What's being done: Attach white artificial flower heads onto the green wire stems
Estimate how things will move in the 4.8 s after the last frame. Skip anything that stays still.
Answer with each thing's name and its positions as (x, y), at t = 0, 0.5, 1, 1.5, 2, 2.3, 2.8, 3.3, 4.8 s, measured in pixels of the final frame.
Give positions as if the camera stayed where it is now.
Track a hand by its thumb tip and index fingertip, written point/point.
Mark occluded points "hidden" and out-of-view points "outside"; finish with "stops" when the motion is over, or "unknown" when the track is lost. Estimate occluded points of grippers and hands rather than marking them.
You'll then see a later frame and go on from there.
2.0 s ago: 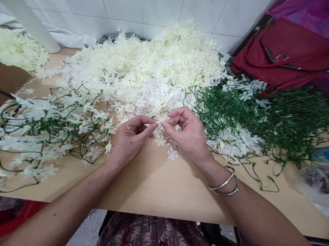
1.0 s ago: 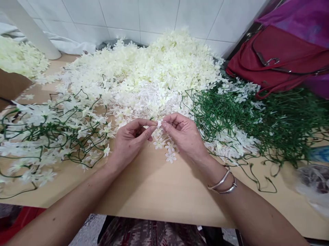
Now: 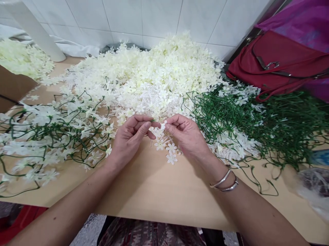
green wire stem: (151, 134) (149, 141) (148, 148) (146, 149) (148, 147) (148, 148) (151, 147) hidden hidden
white flower head: (163, 126) (160, 128) (160, 130) (156, 131) (159, 128) (159, 129) (160, 130) hidden hidden
left hand: (152, 122)/(152, 119) (158, 125)/(157, 127) (160, 128)/(156, 133) (160, 130)/(157, 134) (158, 127)/(157, 132) (157, 128)/(156, 134) (156, 128)/(157, 135) (145, 119)/(141, 110) (153, 136)/(160, 128)
right hand: (162, 125)/(166, 124) (160, 128)/(165, 127) (157, 130)/(162, 131) (154, 130)/(160, 132) (159, 130)/(162, 127) (157, 130)/(161, 132) (157, 129)/(161, 131) (159, 136)/(162, 133) (167, 137)/(166, 137)

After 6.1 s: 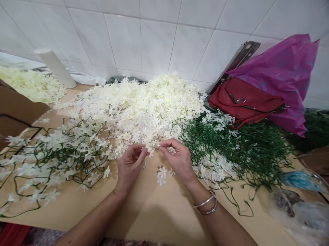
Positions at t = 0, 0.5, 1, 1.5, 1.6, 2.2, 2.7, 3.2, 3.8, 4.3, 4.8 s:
green wire stem: hidden hidden hidden hidden hidden hidden (136, 153) (147, 174) (144, 164) (146, 170) (150, 172)
white flower head: hidden hidden hidden hidden hidden hidden hidden (160, 181) (151, 170) (156, 177) (159, 176)
white flower head: (151, 148) (148, 151) (152, 150) (154, 149) (154, 149) (159, 143) (163, 145) (163, 148) (165, 157) (167, 155) (159, 158)
left hand: (146, 149)/(144, 147) (146, 148)/(145, 147) (150, 153)/(151, 150) (151, 153)/(152, 151) (150, 152)/(152, 151) (136, 152)/(136, 148) (138, 155)/(140, 154) (150, 159)/(150, 160) (150, 152)/(152, 154) (152, 154)/(152, 161) (154, 157)/(154, 163)
right hand: (160, 146)/(159, 146) (153, 152)/(154, 156) (153, 152)/(156, 155) (154, 150)/(156, 152) (153, 151)/(155, 153) (162, 145)/(161, 140) (164, 143)/(165, 143) (161, 149)/(163, 148) (166, 161)/(167, 163) (165, 157)/(169, 157) (158, 159)/(160, 159)

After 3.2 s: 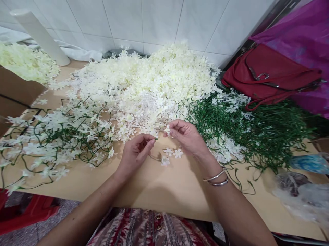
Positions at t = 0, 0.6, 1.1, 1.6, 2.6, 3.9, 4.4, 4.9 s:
green wire stem: (152, 155) (148, 146) (150, 151) (154, 153) (156, 154) stops
white flower head: (165, 162) (156, 151) (161, 158) (163, 158) (169, 159) stops
white flower head: (168, 130) (170, 139) (172, 137) (164, 140) (162, 144) stops
left hand: (154, 141)/(154, 142) (153, 134)/(156, 136) (156, 136)/(156, 143) (159, 139)/(158, 145) (160, 143)/(160, 147) stops
right hand: (166, 131)/(168, 130) (171, 143)/(172, 145) (170, 139)/(174, 139) (163, 141)/(164, 141) (161, 142)/(164, 145) (161, 143)/(164, 145) (163, 141)/(165, 139) (162, 143)/(163, 140)

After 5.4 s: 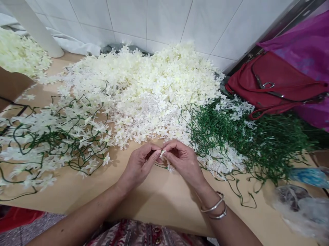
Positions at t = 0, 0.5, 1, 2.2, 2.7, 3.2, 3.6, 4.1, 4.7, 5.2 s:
green wire stem: (158, 165) (147, 176) (160, 163) (160, 163) (160, 163) (160, 163) (160, 163) (160, 163) (160, 163) (158, 165)
white flower head: (171, 168) (157, 180) (164, 179) (164, 179) (164, 179) (164, 179) (164, 179) (164, 179) (164, 179) (157, 180)
white flower head: (163, 154) (154, 151) (145, 189) (145, 189) (145, 189) (145, 189) (145, 189) (145, 189) (145, 189) hidden
white flower head: hidden hidden hidden (167, 138) (169, 144) (171, 144) (172, 142) (171, 140) (176, 141) (182, 141)
left hand: (161, 152)/(162, 157) (150, 146)/(153, 152) (155, 147)/(158, 145) (164, 137)/(165, 135) (166, 142)/(168, 140) (169, 146)/(172, 142) (169, 146)/(171, 139) (166, 145)/(169, 141) (162, 143)/(168, 139) (156, 163)/(156, 166)
right hand: (163, 152)/(164, 152) (170, 144)/(168, 140) (165, 146)/(158, 146) (176, 145)/(175, 147) (173, 146)/(172, 150) (174, 145)/(174, 150) (174, 143)/(173, 146) (172, 143)/(172, 145) (179, 141)/(178, 141) (184, 138)/(186, 140)

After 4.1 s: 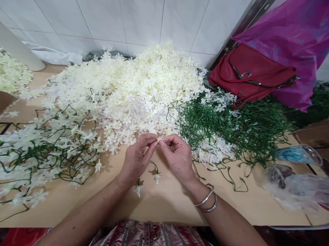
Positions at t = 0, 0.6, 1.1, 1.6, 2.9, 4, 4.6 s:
green wire stem: (152, 162) (152, 162) (149, 164) (91, 148) hidden hidden hidden
white flower head: (157, 177) (157, 177) (150, 179) hidden hidden hidden hidden
white flower head: (159, 139) (163, 138) (169, 138) (164, 140) (162, 139) stops
left hand: (155, 144)/(157, 139) (149, 143)/(155, 138) (148, 162)/(149, 166) (117, 141)/(123, 131) (152, 138)/(146, 136) (151, 137)/(149, 134) (151, 136)/(149, 136)
right hand: (160, 141)/(161, 143) (166, 138)/(166, 138) (171, 135)/(173, 137) (167, 138)/(167, 139) (164, 141)/(164, 141) (165, 140)/(165, 140) (163, 141)/(164, 141)

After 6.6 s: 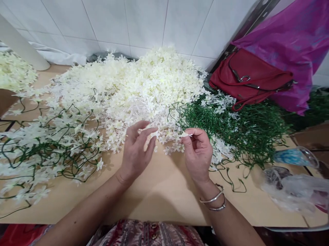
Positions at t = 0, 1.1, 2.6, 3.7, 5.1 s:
white flower head: (184, 135) (177, 136) (160, 148) (159, 148) (159, 151)
green wire stem: hidden (146, 155) (144, 167) (146, 167) (147, 166)
left hand: (152, 135)/(156, 128) (150, 136)/(150, 133) (157, 150)/(156, 152) stops
right hand: (184, 134)/(184, 134) (176, 136)/(177, 136) (157, 148)/(160, 149) (157, 147)/(159, 147) (158, 149)/(158, 149)

